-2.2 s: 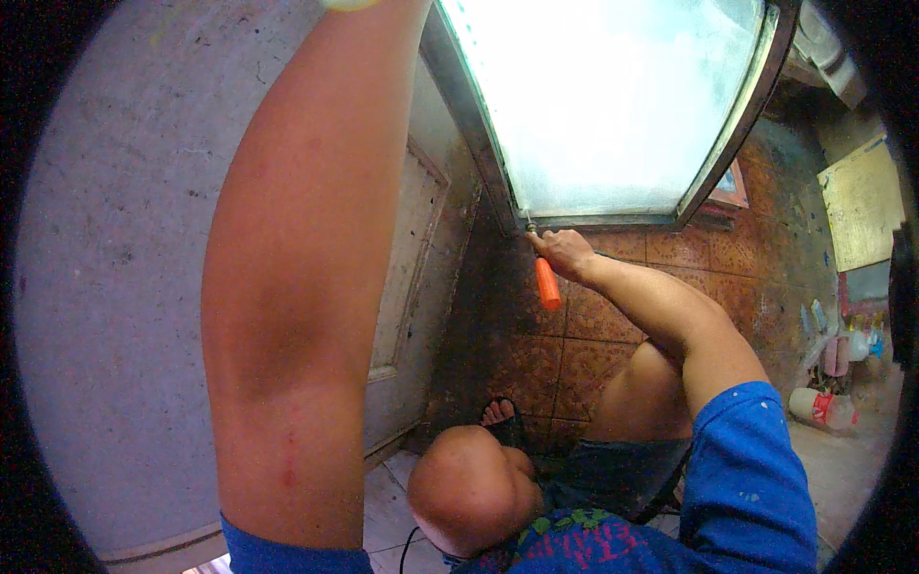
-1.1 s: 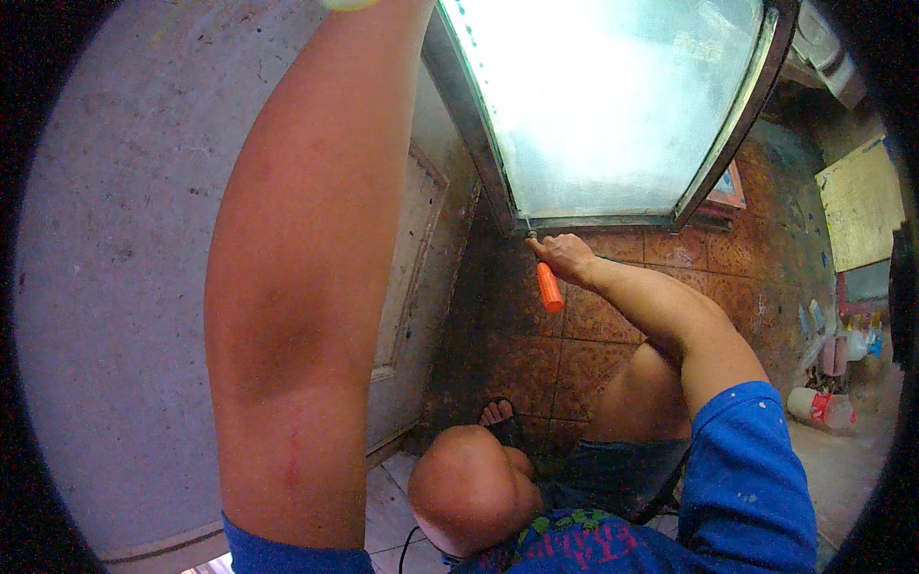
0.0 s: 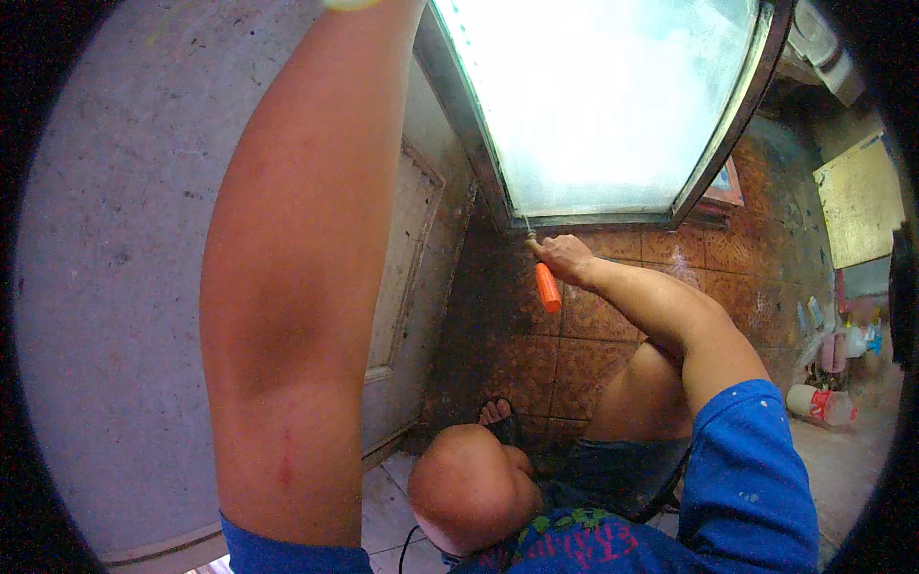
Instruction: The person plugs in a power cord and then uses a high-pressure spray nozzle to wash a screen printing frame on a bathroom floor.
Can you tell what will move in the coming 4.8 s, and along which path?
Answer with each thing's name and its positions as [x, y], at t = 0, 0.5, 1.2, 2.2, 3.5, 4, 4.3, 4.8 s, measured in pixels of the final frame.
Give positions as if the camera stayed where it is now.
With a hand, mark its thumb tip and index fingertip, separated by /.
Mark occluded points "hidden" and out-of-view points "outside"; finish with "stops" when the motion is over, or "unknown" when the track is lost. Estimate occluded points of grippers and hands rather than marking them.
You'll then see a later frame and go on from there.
orange spray nozzle gun: [543, 271] [540, 270] [537, 224] [538, 240] [534, 235] [531, 229] stops
screen printing frame with white mesh: [597, 93] [599, 93] [625, 94] stops
right hand: [545, 255]/[530, 240] [542, 254]/[528, 240] [543, 198]/[527, 150] [542, 211]/[523, 157] [537, 207]/[517, 156] stops

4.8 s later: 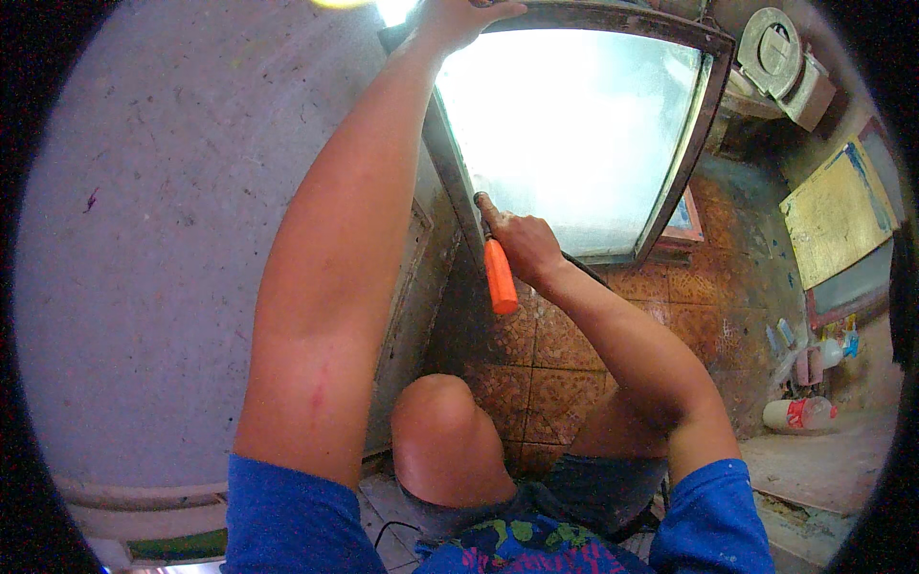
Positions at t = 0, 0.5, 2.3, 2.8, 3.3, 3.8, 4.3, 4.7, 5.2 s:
orange spray nozzle gun: [495, 254] hidden [491, 253] [493, 254] [495, 253] [536, 250] [552, 256] [607, 237] [654, 209]
left hand: [523, 9]/[497, 4] [525, 10]/[496, 5] [527, 13]/[498, 7] [525, 12]/[495, 6] [526, 13]/[499, 6] [519, 12]/[491, 7] [516, 10]/[494, 6] [514, 10]/[489, 3] [502, 9]/outside

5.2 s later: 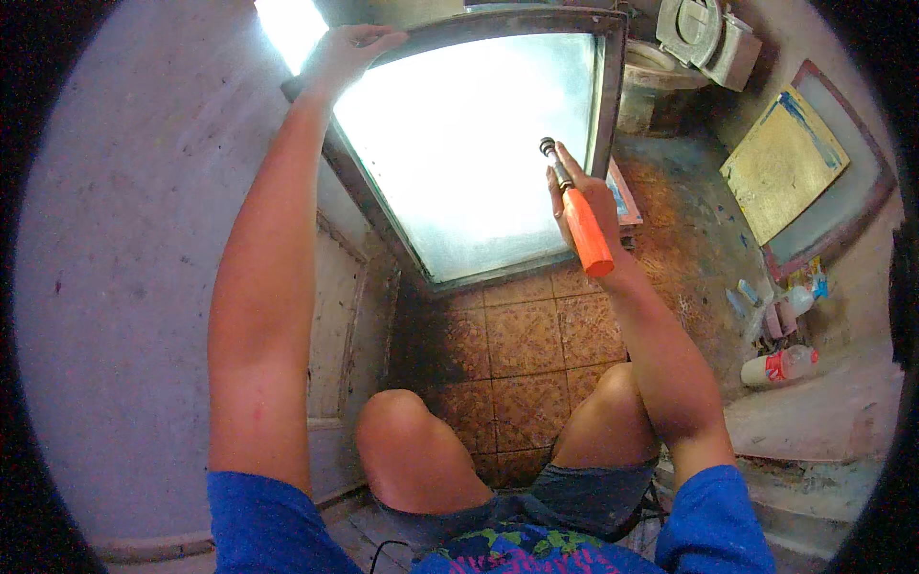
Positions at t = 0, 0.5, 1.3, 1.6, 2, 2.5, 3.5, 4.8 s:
orange spray nozzle gun: [577, 207] [622, 178] [637, 148] [638, 146] [634, 147] [640, 155] [623, 180] [605, 205]
right hand: [552, 170]/[561, 140] [593, 130]/[601, 108] [607, 99]/[615, 86] [607, 97]/[616, 84] [600, 97]/[608, 73] [607, 116]/[613, 100] [590, 140]/[595, 125] [576, 175]/[584, 155]

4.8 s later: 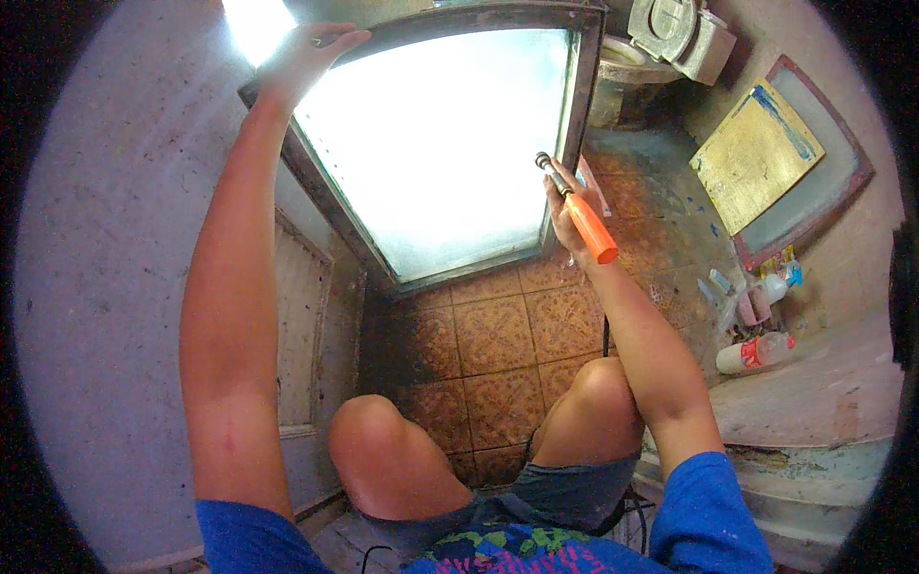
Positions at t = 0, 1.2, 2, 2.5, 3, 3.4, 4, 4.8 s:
orange spray nozzle gun: [579, 208] [574, 209] [576, 207] [580, 208] [562, 222] stops
right hand: [547, 178]/[556, 157] [541, 178]/[550, 156] [546, 178]/[556, 157] [547, 182]/[553, 166] [534, 199]/[542, 178] [535, 200]/[543, 180] [533, 197]/[542, 175] [536, 193]/[544, 172]

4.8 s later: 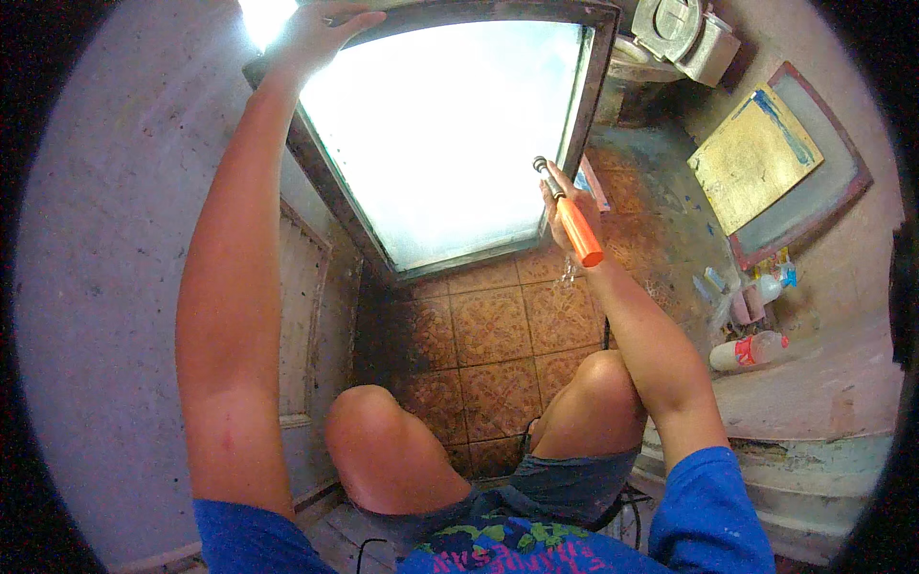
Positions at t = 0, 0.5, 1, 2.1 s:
orange spray nozzle gun: [569, 212] [580, 211] [593, 205] [581, 218]
right hand: [542, 184]/[550, 163] [554, 181]/[565, 162] [568, 170]/[577, 154] [556, 201]/[564, 190]

